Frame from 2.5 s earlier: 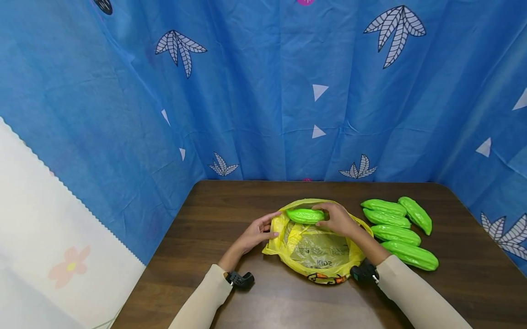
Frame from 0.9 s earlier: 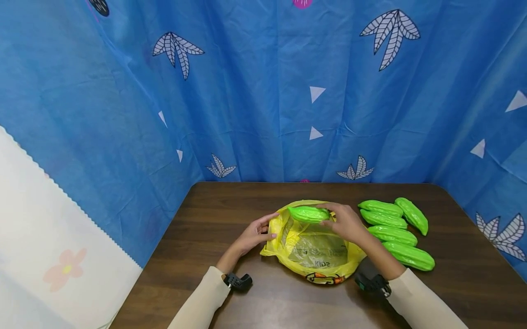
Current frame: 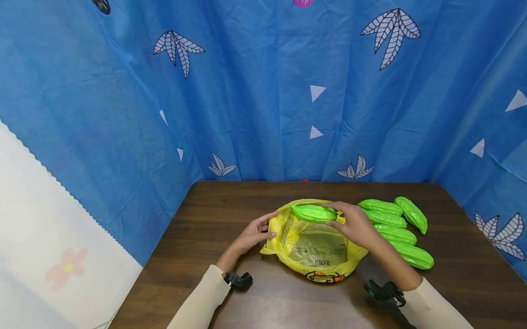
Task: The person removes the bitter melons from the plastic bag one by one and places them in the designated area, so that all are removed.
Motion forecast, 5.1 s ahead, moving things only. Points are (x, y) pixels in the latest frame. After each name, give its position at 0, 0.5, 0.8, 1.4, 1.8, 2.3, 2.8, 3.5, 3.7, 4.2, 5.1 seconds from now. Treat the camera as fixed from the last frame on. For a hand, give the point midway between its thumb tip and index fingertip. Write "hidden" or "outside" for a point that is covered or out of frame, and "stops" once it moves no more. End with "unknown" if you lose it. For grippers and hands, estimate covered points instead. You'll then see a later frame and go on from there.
green bitter melon: (315, 214) (317, 214) (319, 215) (331, 218) (338, 220) (352, 224) (361, 228) (375, 229) (382, 230) (400, 233) (435, 246)
right hand: (325, 216) (329, 217) (332, 218) (344, 222) (352, 225) (365, 229) (375, 233) (390, 235) (398, 237) (417, 241) (457, 255)

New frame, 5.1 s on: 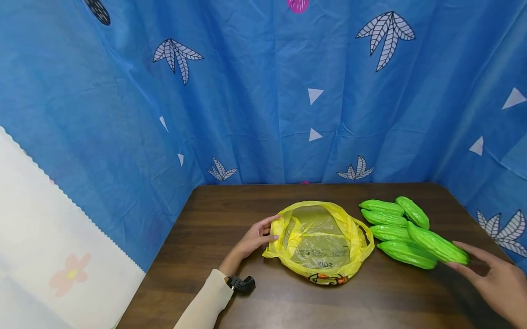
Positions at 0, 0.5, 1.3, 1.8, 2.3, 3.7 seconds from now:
green bitter melon: (437, 245) (450, 249) (447, 251) (444, 250) (441, 249) (439, 249)
right hand: (460, 254) (472, 257) (466, 260) (461, 257) stops

